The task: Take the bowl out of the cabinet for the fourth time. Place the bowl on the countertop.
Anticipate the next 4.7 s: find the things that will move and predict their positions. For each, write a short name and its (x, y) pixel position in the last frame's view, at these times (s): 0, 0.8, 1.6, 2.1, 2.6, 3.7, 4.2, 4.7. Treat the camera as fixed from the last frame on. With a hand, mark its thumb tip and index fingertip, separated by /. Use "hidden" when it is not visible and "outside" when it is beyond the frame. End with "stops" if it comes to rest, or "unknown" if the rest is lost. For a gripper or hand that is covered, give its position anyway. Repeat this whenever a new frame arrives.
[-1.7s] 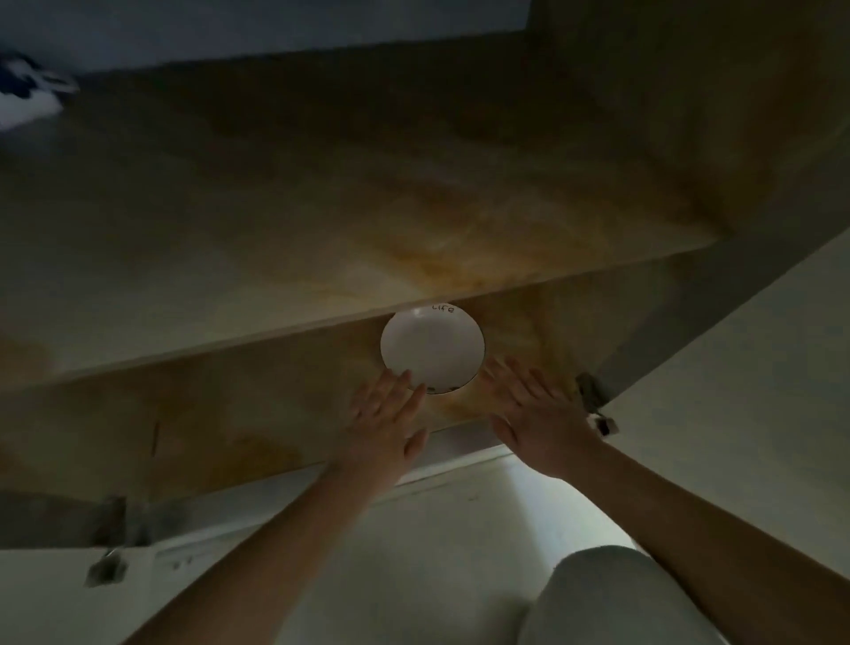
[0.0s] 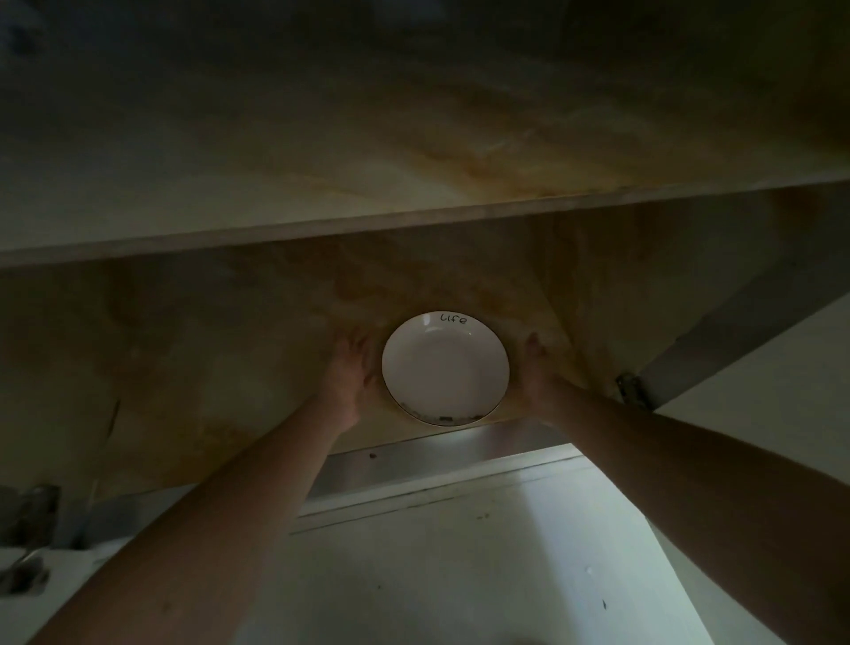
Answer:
white bowl with cartoon cats and "Life" lettering: (445, 368) (425, 374) hidden hidden hidden hidden hidden hidden
left hand: (371, 369)/(361, 356) (326, 335)/(372, 358) outside unknown
right hand: (529, 339)/(527, 351) (517, 326)/(474, 357) (615, 578)/outside unknown

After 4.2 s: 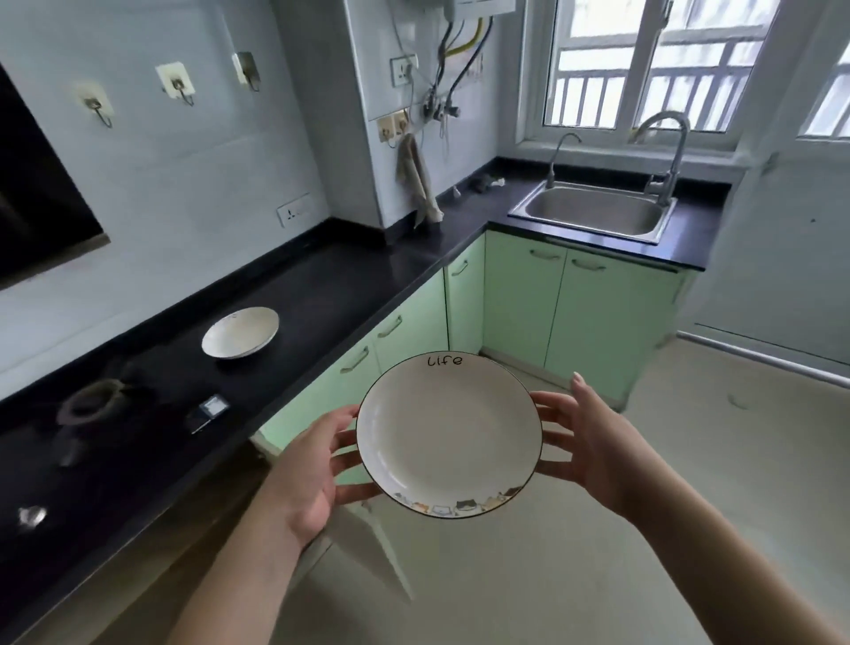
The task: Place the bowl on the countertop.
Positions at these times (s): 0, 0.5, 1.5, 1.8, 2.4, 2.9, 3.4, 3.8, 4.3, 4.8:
white bowl with cartoon cats and "Life" lettering: (449, 434) (545, 346) (442, 250) (424, 237) (350, 257) (344, 261) stops
left hand: (354, 411)/(377, 410) (472, 326)/(485, 327) (398, 241)/(406, 243) (384, 234)/(389, 239) (314, 260)/(317, 260) (316, 268)/(313, 270) (319, 271)/(316, 274) (317, 272)/(314, 273) (318, 273)/(316, 272) (318, 272)/(313, 282)
right hand: (569, 377)/(521, 399) (640, 306)/(598, 325) (490, 222)/(473, 237) (461, 208)/(447, 221) (375, 228)/(369, 245) (363, 235)/(359, 247) (359, 237)/(358, 253) stops

